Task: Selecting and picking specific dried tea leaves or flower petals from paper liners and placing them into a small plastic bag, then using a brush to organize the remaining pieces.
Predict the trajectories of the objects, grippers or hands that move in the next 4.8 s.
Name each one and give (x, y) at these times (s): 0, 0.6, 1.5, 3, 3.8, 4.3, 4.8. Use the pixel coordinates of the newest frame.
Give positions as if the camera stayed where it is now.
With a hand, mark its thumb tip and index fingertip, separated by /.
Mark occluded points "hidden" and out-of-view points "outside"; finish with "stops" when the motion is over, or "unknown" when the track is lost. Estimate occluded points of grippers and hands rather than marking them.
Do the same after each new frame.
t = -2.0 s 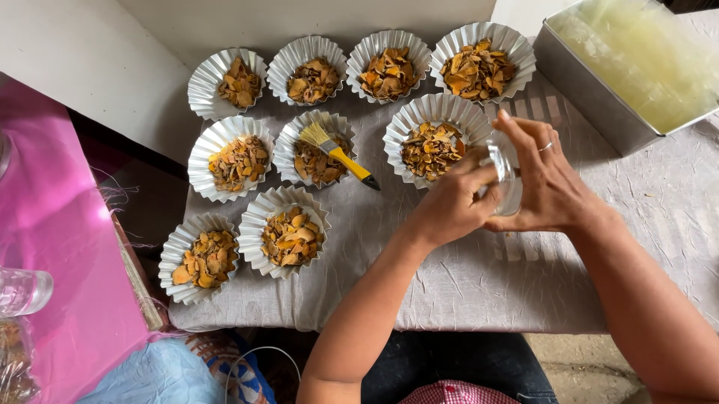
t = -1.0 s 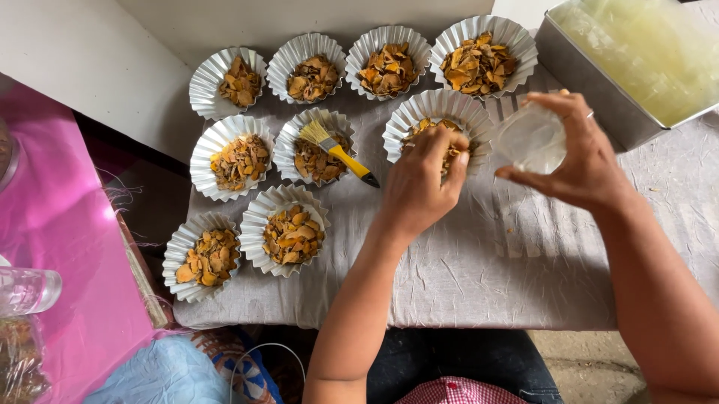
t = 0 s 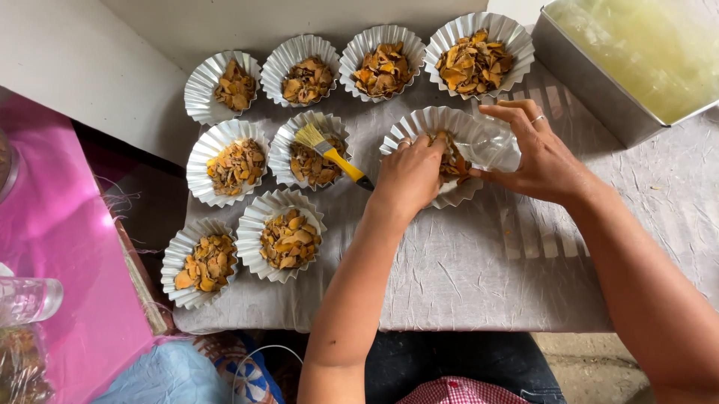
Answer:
small clear plastic bag: (491, 144) (487, 136) (474, 143) (518, 121) (495, 139) (486, 137) (479, 140)
bunch of dried orange slices: (447, 159) (434, 148) (446, 145) (521, 138) (500, 153) (495, 148) (473, 149)
left hand: (429, 174)/(441, 148) (436, 152)/(440, 134) (447, 133)/(455, 130) (463, 179)/(455, 142) (437, 172)/(452, 147) (451, 148)/(450, 130) (451, 136)/(457, 127)
right hand: (477, 178)/(481, 108) (471, 176)/(480, 94) (453, 185)/(469, 99) (495, 170)/(529, 74) (479, 186)/(492, 97) (474, 190)/(486, 96) (469, 191)/(484, 99)

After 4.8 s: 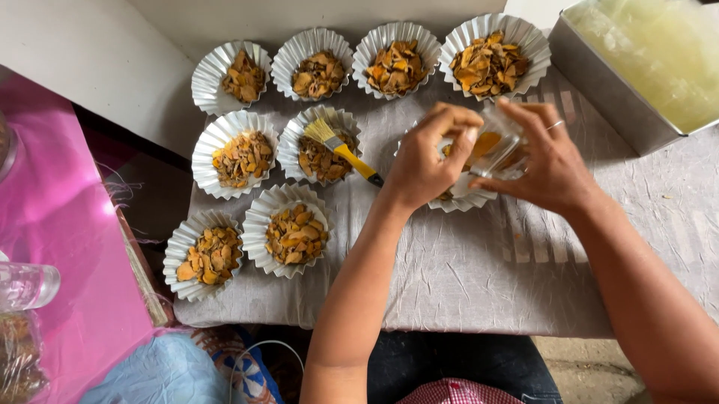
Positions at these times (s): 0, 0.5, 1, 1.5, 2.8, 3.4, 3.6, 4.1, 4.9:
small clear plastic bag: (497, 143) (517, 133) (510, 141) (502, 144) (502, 141) (529, 132) (528, 133) (516, 137) (510, 142)
bunch of dried orange slices: (499, 150) (520, 142) (511, 149) (504, 151) (506, 145) (533, 136) (530, 137) (519, 143) (513, 151)
left hand: (472, 137)/(478, 128) (473, 182)/(468, 153) (450, 176)/(447, 169) (484, 145)/(484, 127) (489, 150)/(491, 150) (455, 176)/(459, 176) (438, 176)/(450, 164) (440, 182)/(449, 168) (453, 146)/(460, 133)
right hand: (483, 194)/(504, 102) (499, 177)/(528, 89) (496, 187)/(511, 103) (484, 189)/(503, 104) (486, 180)/(511, 103) (500, 171)/(542, 86) (497, 172)/(538, 87) (492, 178)/(524, 95) (486, 190)/(507, 103)

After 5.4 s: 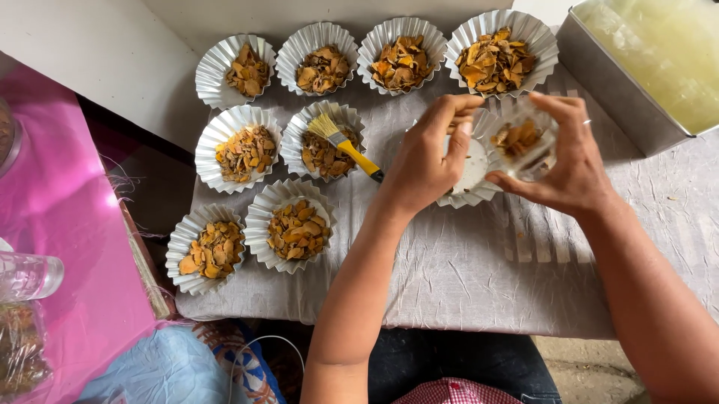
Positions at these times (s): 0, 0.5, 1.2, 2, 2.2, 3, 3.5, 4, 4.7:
small clear plastic bag: (521, 139) (541, 139) (525, 144) (512, 147) (505, 153) (517, 145) (518, 144) (513, 149) (522, 145)
bunch of dried orange slices: (518, 139) (543, 146) (530, 152) (523, 159) (515, 162) (520, 152) (521, 153) (520, 157) (525, 152)
left hand: (466, 131)/(477, 109) (442, 194)/(457, 163) (442, 168)/(445, 168) (471, 145)/(473, 139) (485, 149)/(503, 138) (440, 169)/(463, 161) (440, 173)/(461, 168) (472, 145)/(469, 144) (453, 174)/(460, 170)
right hand: (496, 182)/(536, 98) (516, 182)/(552, 89) (502, 191)/(526, 99) (494, 196)/(513, 104) (488, 199)/(506, 107) (494, 191)/(518, 101) (496, 193)/(522, 101) (491, 195)/(515, 104) (501, 190)/(526, 99)

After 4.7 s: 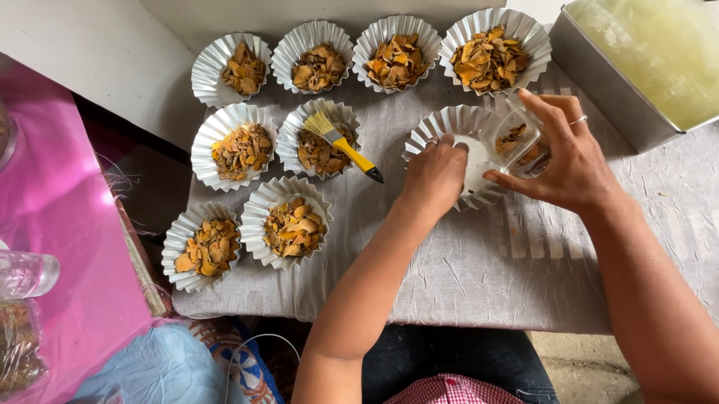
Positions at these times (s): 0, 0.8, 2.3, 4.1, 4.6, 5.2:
small clear plastic bag: (518, 139) (512, 142) (525, 175) hidden hidden hidden
bunch of dried orange slices: (520, 146) (517, 150) (523, 190) hidden hidden hidden
left hand: (450, 170)/(457, 166) (433, 168)/(445, 167) (499, 183)/(495, 175) (538, 177)/(521, 177) (511, 164)/(498, 162) (342, 176)/(338, 156)
right hand: (497, 184)/(522, 93) (491, 186)/(516, 96) (543, 131)/(526, 134) unknown

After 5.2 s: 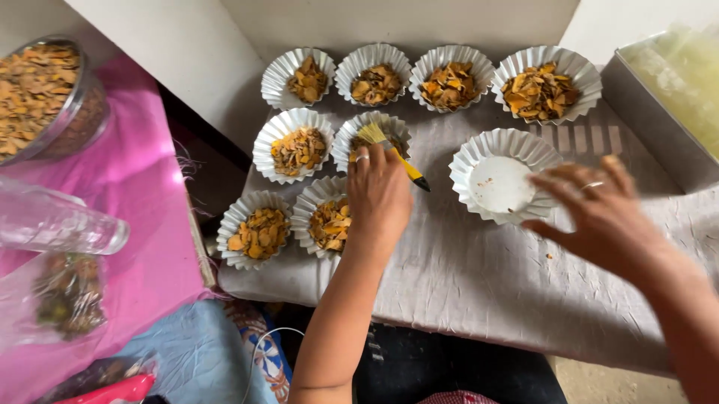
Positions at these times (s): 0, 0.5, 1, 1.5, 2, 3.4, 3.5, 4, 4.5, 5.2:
large fluted metal tin: (506, 176) (597, 181) (611, 178) (618, 170) stops
small fluted metal tin of dried slices: (372, 146) (385, 153) (490, 162) stops
yellow-handled brush: (394, 156) (409, 160) (509, 184) (496, 161) (449, 145) (440, 143) (441, 142) (438, 147) (442, 144) (449, 149)
left hand: (389, 180)/(388, 162) (405, 193)/(405, 183) (486, 206)/(497, 195) (492, 160)/(502, 143) (466, 142)/(464, 131) (460, 139)/(461, 140) (461, 140)/(461, 140) (458, 139)/(461, 134) (462, 137)/(458, 131) (469, 143)/(471, 136)
right hand: (527, 227)/(528, 174) (582, 239)/(602, 227) (576, 230)/(580, 187) (507, 198)/(498, 174) (498, 178)/(489, 160) (512, 176)/(510, 160) (512, 178)/(514, 160) (509, 164)/(514, 160) (551, 161)/(560, 156) (511, 134)/(517, 133)

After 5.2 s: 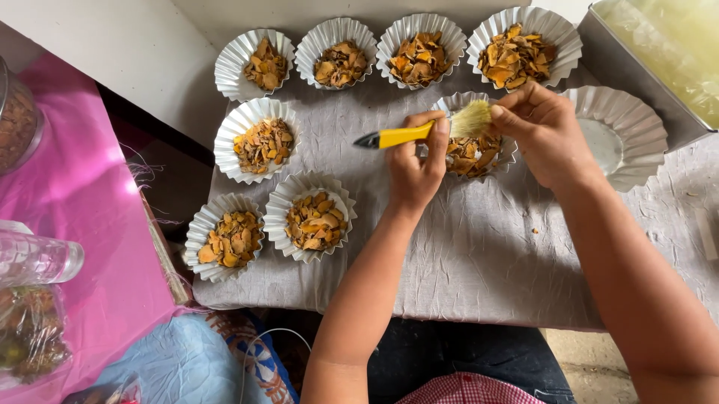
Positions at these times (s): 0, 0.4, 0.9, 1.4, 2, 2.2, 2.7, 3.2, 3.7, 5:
yellow-handled brush: (422, 131) (412, 127) (412, 126) (404, 129) (407, 125) (406, 125) (407, 127) (400, 127) (411, 124) (416, 130)
left hand: (443, 123)/(445, 115) (434, 122)/(433, 116) (433, 121)/(430, 116) (426, 121)/(426, 115) (428, 119)/(428, 115) (428, 119)/(428, 116) (429, 120)/(429, 116) (423, 116)/(420, 109) (429, 119)/(433, 117) (437, 119)/(435, 113)
right hand: (487, 109)/(493, 107) (535, 121)/(541, 114) (461, 160)/(463, 153) (547, 125)/(549, 119) (481, 140)/(486, 114) (490, 126)/(496, 130) (587, 117)/(597, 120) (459, 136)/(462, 133) (476, 117)/(480, 112) (476, 120)/(473, 109)

